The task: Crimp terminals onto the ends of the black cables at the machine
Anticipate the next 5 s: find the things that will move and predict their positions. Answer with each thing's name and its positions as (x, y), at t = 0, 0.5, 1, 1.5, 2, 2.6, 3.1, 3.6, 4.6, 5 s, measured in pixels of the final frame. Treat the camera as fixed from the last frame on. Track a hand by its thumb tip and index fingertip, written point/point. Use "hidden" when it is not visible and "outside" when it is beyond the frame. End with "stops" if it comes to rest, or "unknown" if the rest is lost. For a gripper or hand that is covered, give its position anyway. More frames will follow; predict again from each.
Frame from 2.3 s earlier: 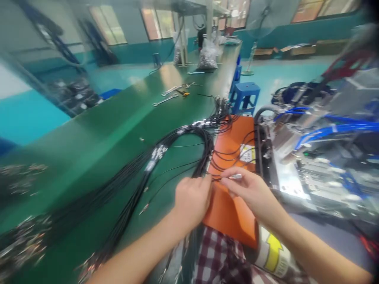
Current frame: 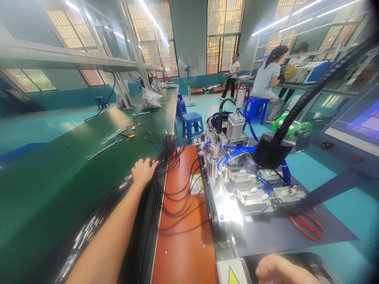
black cable with stripped end: hidden hidden (151, 253) (169, 254) (187, 251) (210, 256) (212, 260) (202, 253) (235, 253) (241, 263)
left hand: (156, 165)/(151, 161) (148, 173)/(145, 172) (156, 266)/(149, 276) (178, 257)/(168, 249) (174, 280)/(170, 267) outside/(258, 280) outside/(258, 277) (249, 267)/(238, 259) (244, 255)/(233, 280) (245, 263)/(241, 273)

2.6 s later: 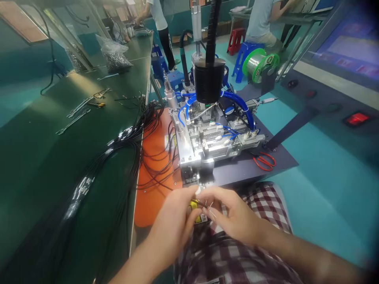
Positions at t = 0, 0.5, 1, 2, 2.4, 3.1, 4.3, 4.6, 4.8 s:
black cable with stripped end: (166, 187) (169, 190) (162, 187) (187, 183) (193, 188) (197, 189) stops
left hand: (193, 208)/(201, 195) (204, 199)/(207, 195) (199, 190)/(196, 188) (193, 182)/(186, 198) (194, 187)/(194, 195) (201, 191)/(196, 196) (197, 189)/(193, 188) (198, 190)/(196, 193) (197, 189)/(195, 196)
right hand: (210, 207)/(199, 203) (214, 196)/(214, 200) (205, 189)/(204, 187) (193, 179)/(187, 181) (195, 182)/(196, 188) (203, 184)/(204, 183) (195, 193)/(200, 197) (198, 195)/(201, 201) (197, 196)/(199, 201)

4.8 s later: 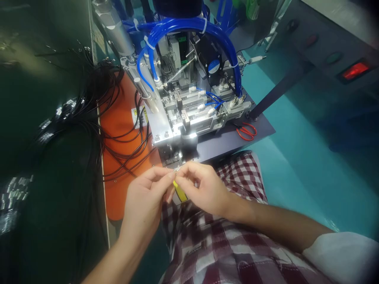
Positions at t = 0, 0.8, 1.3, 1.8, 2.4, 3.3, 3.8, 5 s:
right hand: (178, 179)/(181, 183) (183, 169)/(185, 170) (184, 170)/(185, 176) (183, 170)/(188, 175) (182, 172)/(186, 173) (185, 174)/(188, 179) (173, 172)/(183, 176) (180, 165)/(183, 169)

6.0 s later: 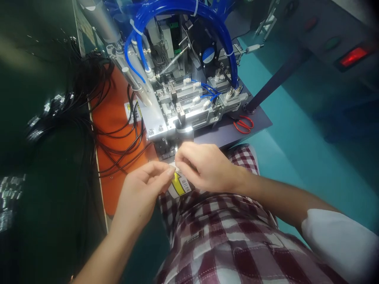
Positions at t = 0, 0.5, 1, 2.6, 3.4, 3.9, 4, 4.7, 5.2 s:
black cable with stripped end: (175, 167) (173, 163) (182, 158) (183, 154) (181, 159) (175, 149) stops
left hand: (175, 168)/(172, 177) (177, 162)/(170, 169) (181, 159)/(176, 165) (184, 155)/(179, 160) (182, 160)/(181, 166) (169, 153)/(175, 150) (168, 154)/(175, 150) (166, 157)/(175, 150) (166, 157)/(175, 151)
right hand: (180, 163)/(182, 169) (176, 163)/(179, 165) (186, 156)/(189, 161) (186, 152)/(189, 158) (184, 156)/(187, 162) (179, 146)/(182, 153) stops

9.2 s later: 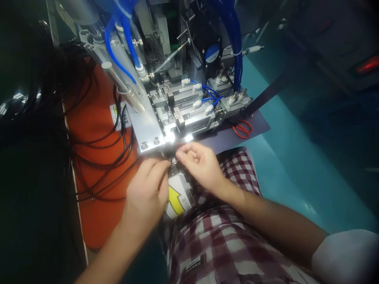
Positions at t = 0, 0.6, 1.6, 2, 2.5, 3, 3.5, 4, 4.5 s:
black cable with stripped end: (171, 163) (171, 163) (173, 162) (173, 162) (174, 162) (173, 162) (172, 162) (158, 173) (157, 171)
left hand: (163, 170)/(174, 166) (164, 169)/(173, 166) (163, 171)/(173, 164) (164, 171)/(173, 164) (163, 171)/(173, 163) (160, 173)/(172, 163) (160, 172)/(171, 163) (148, 180)/(156, 175) (139, 179)/(154, 172)
right hand: (175, 155)/(178, 159) (175, 158)/(178, 162) (178, 154)/(179, 158) (176, 156)/(178, 161) (179, 149)/(183, 162) (177, 156)/(182, 165) (176, 153)/(184, 166) stops

